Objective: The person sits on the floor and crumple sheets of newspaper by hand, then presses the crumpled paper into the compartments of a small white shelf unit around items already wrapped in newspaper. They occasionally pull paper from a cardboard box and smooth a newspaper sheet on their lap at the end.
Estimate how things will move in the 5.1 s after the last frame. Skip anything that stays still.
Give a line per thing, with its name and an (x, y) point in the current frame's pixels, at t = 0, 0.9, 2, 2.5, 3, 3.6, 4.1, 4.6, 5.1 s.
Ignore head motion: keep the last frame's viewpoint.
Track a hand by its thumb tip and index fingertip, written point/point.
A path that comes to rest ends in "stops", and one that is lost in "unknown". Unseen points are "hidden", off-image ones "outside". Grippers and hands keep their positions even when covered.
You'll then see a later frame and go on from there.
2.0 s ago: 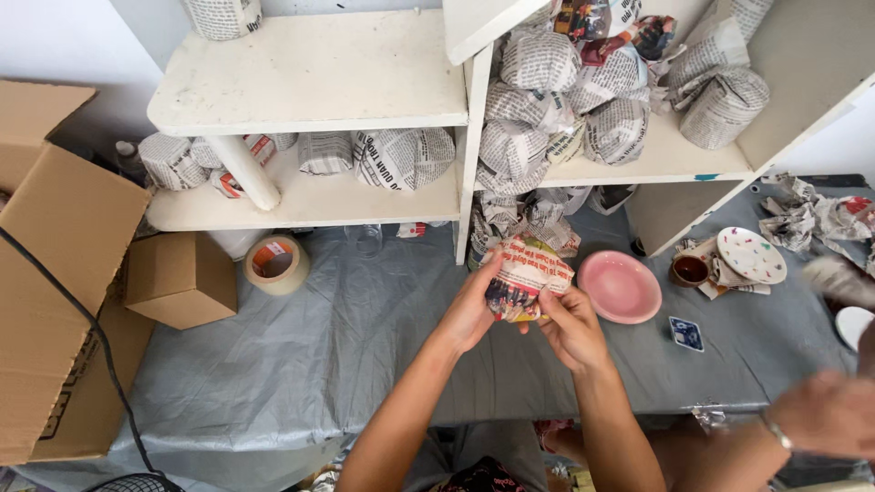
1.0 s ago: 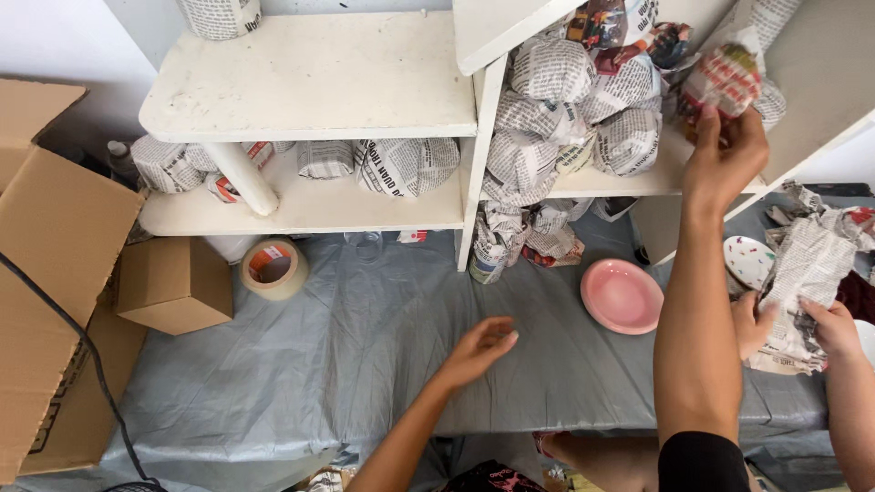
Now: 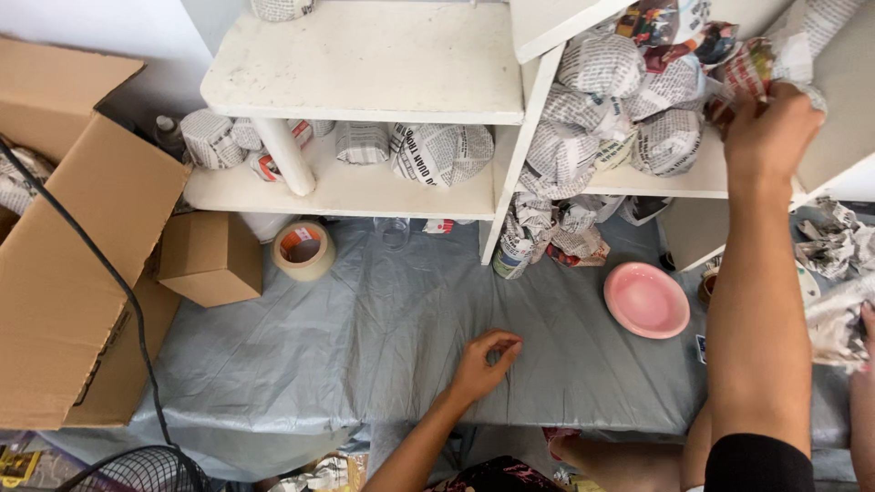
colorful newspaper-wrapped bundle with red text: (746, 71) (739, 93) hidden hidden hidden hidden hidden (745, 96) (745, 96)
squat gray newspaper-wrapped cup: (362, 142) (362, 142) hidden hidden hidden (360, 129) (358, 131) (474, 245) (641, 275)
left hand: (517, 347)/(519, 340) (518, 344)/(519, 337) (407, 301)/(404, 296) (407, 301)/(407, 301) (363, 241)/(364, 235) (389, 136)/(332, 103) (389, 147)/(323, 113) (451, 276)/(451, 209) (571, 293)/(643, 230)
right hand: (756, 99)/(767, 86) (747, 126)/(769, 97) (344, 158)/(343, 124) (348, 150)/(341, 127) (344, 151)/(341, 133) (336, 62)/(343, 43) (371, 94)/(377, 75) (484, 265)/(492, 227) (667, 286)/(652, 260)

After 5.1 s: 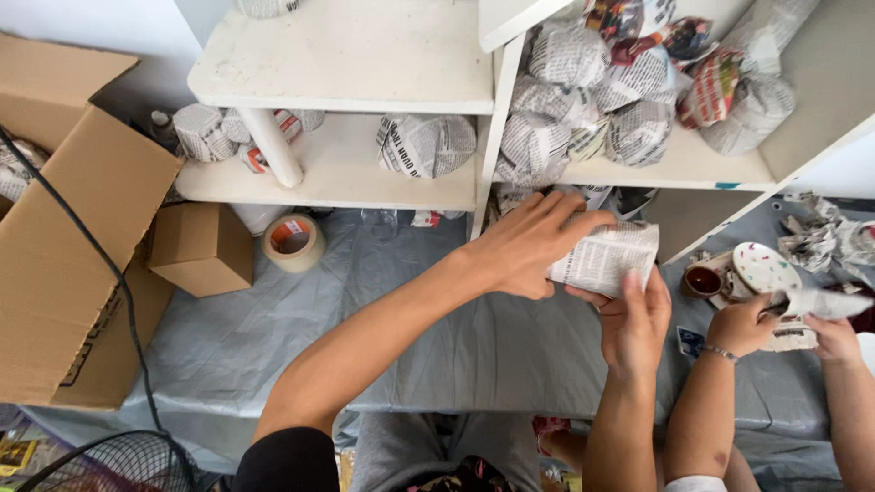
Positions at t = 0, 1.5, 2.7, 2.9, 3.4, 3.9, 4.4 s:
squat gray newspaper-wrapped cup: (606, 258) outside hidden hidden hidden hidden hidden
red and white newspaper-wrapped bundle: (257, 154) (257, 154) (257, 154) (257, 154) (262, 189) (268, 229) (275, 276)
small crumpled newspaper bundle: (237, 126) (237, 126) (237, 126) (237, 126) (265, 109) (259, 122) (251, 227)
left hand: (543, 278)/(608, 214) outside (356, 275)/(354, 260) (331, 280)/(327, 267) (335, 282)/(333, 270) (339, 285)/(338, 273) (249, 289)/(301, 262)
right hand: (632, 270)/(620, 246) outside (404, 248)/(397, 244) (311, 247)/(294, 227) (256, 156)/(246, 106) (254, 171)/(248, 134) (291, 300)/(275, 263)

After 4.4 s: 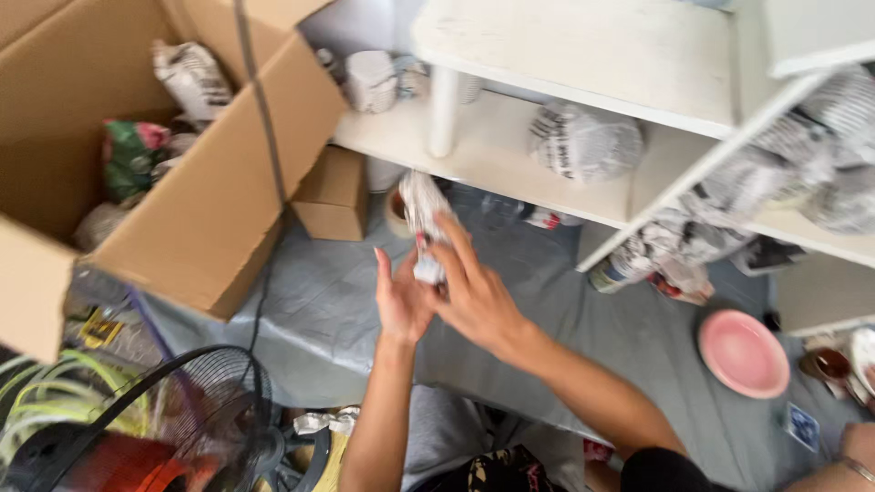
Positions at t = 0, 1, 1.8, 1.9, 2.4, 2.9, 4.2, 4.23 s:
red and white newspaper-wrapped bundle: (428, 257) outside outside stops
small crumpled newspaper bundle: (422, 202) outside outside outside outside stops
white cylindrical newspaper-wrapped cup: (370, 79) (370, 79) (370, 79) (370, 79) (370, 79) (370, 79) (400, 195) (410, 218)
left hand: (389, 259)/(439, 243) (628, 355)/(626, 324) (563, 331)/(567, 320) (565, 330)/(570, 320) (564, 326)/(570, 319) (512, 281)/(511, 271) (425, 212)/(383, 189) (432, 235)/(392, 211)
right hand: (432, 283)/(433, 244) outside outside outside outside (553, 288)/(553, 287) (467, 270)/(463, 260) (471, 270)/(466, 258)

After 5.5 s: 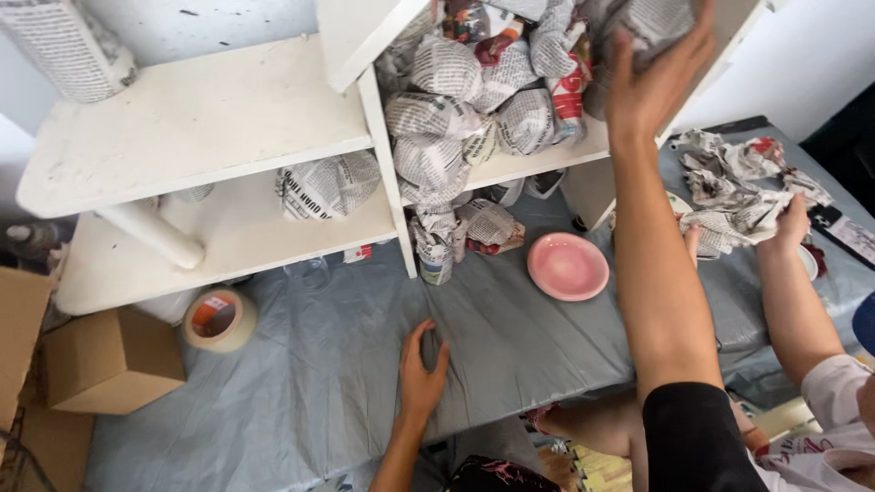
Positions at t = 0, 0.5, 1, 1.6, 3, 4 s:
white cylindrical newspaper-wrapped cup: (654, 25) (628, 40) stops
small blue-patterned newspaper bundle: (105, 202) (105, 202) (105, 202) (105, 202) (318, 369) (558, 5)
left hand: (445, 345)/(429, 320) (445, 344)/(433, 321) (450, 342)/(440, 319) (297, 298)/(285, 286) (324, 371)/(318, 360) (430, 351)/(425, 339)
right hand: (622, 42)/(698, 7) (628, 37)/(655, 17) (613, 70)/(668, 10) (356, 269)/(353, 261) (338, 371)/(325, 337) (550, 15)/outside

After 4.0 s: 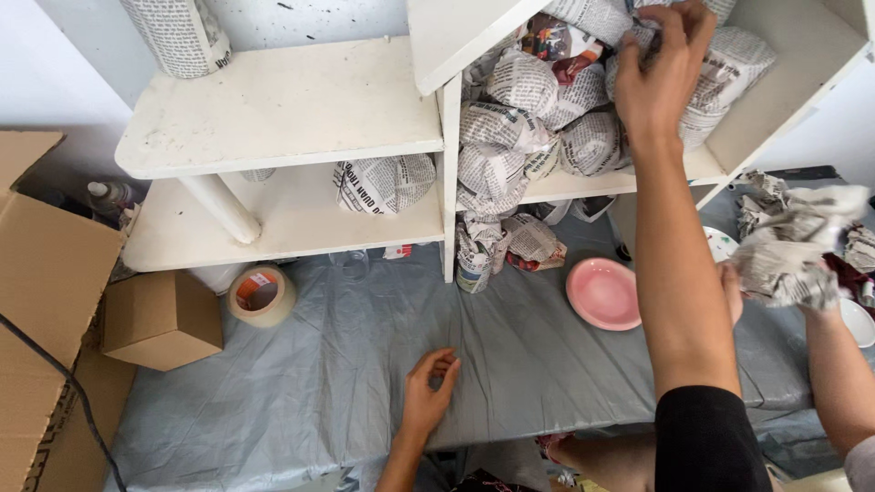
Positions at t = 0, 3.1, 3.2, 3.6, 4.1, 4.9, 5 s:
tall newspaper-wrapped item: hidden hidden hidden (132, 94) (195, 186) stops
right hand: (632, 43)/(648, 15) (406, 337)/(408, 331) (406, 339)/(408, 332) (408, 340)/(411, 333) (416, 342)/(419, 337) (446, 316)/(446, 316) (449, 316)/(446, 316)

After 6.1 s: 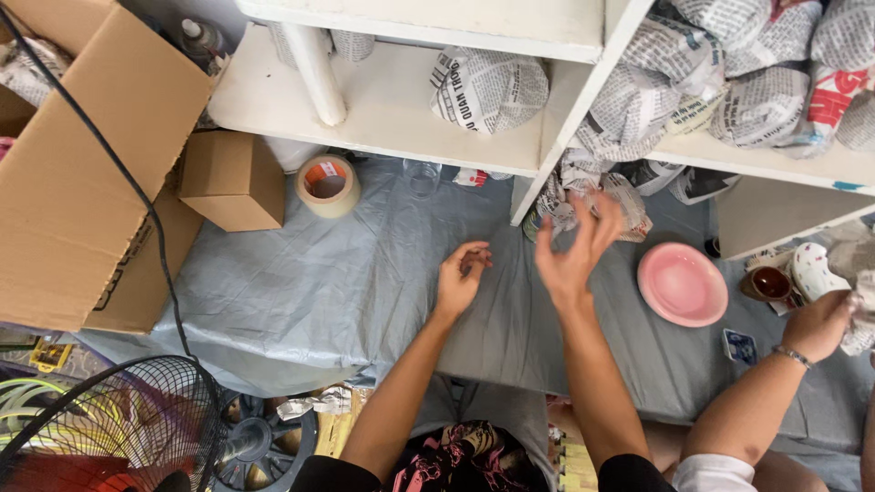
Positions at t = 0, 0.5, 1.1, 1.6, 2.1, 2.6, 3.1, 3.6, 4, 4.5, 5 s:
large round newspaper-wrapped bundle: (489, 90) (473, 95) (459, 127) (454, 233) (607, 267) (635, 206) (630, 215) stops
pink plate: (682, 284) (682, 284) (682, 284) (682, 284) (682, 284) (682, 284) (682, 284) (685, 293) (628, 305) (471, 255) (473, 225)
left hand: (483, 255)/(487, 244) (480, 256)/(483, 243) (407, 178)/(414, 158) (396, 241)/(415, 224) (561, 263)/(570, 250) (564, 278)/(571, 271) (565, 280)/(573, 273) (568, 277)/(575, 269) (560, 276)/(561, 261) (448, 272)/(446, 272) (452, 264)/(452, 263)
right hand: (536, 218)/(564, 189) (441, 81)/(515, 33) (441, 128)/(488, 69) (510, 248)/(521, 221) (865, 284)/outside (838, 288)/(839, 308) (786, 272)/(788, 285) (795, 260)/(798, 267) (660, 289)/(636, 280) (497, 279)/(479, 300) (492, 271)/(497, 253)

